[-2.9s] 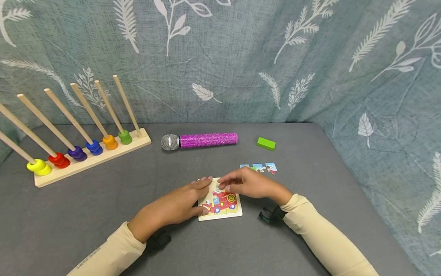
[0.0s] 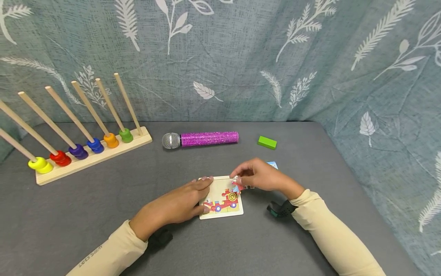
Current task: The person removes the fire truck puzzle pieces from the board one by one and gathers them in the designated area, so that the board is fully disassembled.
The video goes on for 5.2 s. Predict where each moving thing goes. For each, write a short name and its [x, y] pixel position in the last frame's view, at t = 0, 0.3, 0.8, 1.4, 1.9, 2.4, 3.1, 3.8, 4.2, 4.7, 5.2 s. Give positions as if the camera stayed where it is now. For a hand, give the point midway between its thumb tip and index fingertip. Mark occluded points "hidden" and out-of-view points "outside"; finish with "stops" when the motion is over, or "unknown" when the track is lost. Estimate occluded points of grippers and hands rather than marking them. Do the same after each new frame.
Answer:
puzzle piece with truck cab window: [236, 186] [244, 185] [253, 181] [261, 181] stops
right hand: [225, 178] [232, 177] [240, 173] [249, 171] [252, 172] [251, 175] [243, 174] [220, 182] [218, 183] [218, 184] [216, 187]

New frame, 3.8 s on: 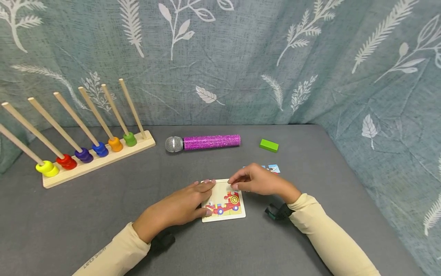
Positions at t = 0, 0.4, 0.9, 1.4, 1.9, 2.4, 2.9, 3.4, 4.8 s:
puzzle piece with yellow hose reel: [234, 199] [234, 199] [234, 199] [234, 199] [232, 197] [232, 198] [248, 192] [262, 186] [278, 182]
right hand: [222, 184] [220, 186] [220, 186] [219, 189] [221, 197] [223, 197] [235, 188] [250, 181] [268, 178]

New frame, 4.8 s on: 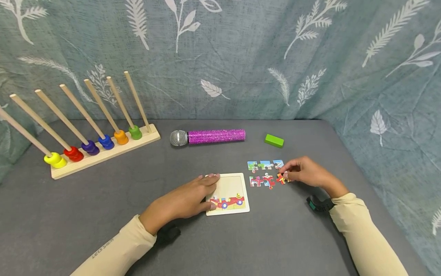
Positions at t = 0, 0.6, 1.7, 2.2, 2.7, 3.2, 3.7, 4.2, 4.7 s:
right hand: [272, 174] [273, 174] [258, 175] [244, 183] [232, 189] [219, 194] [213, 197] stops

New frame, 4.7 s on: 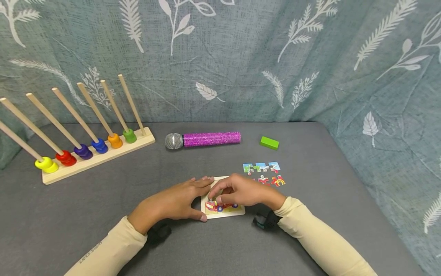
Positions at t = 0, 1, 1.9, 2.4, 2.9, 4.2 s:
puzzle piece with truck front bumper: [210, 207] [214, 206] [235, 202] [249, 196] [255, 200] [254, 203]
right hand: [205, 199] [205, 197] [225, 193] [239, 189] [244, 192] [227, 190]

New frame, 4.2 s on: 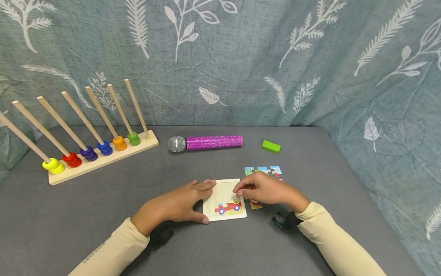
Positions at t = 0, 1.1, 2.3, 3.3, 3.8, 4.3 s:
puzzle piece with truck front wheel: [223, 209] [223, 209] [223, 210] [224, 210] [228, 208] [236, 202]
right hand: [228, 192] [220, 198] [216, 202] [216, 205] [218, 201] [227, 195]

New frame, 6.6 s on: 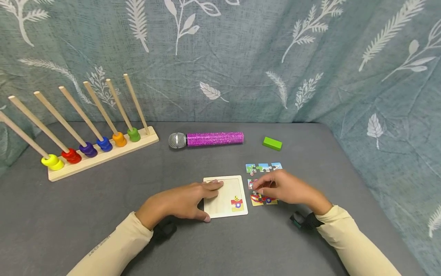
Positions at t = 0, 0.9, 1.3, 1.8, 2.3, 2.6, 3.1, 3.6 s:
puzzle piece with truck rear wheel: [238, 205] [238, 205] [236, 205] [235, 205] [238, 206] [247, 202] [266, 197] [278, 197]
right hand: [247, 189] [232, 193] [228, 194] [224, 191] [229, 198] [238, 193] [255, 187] [267, 190]

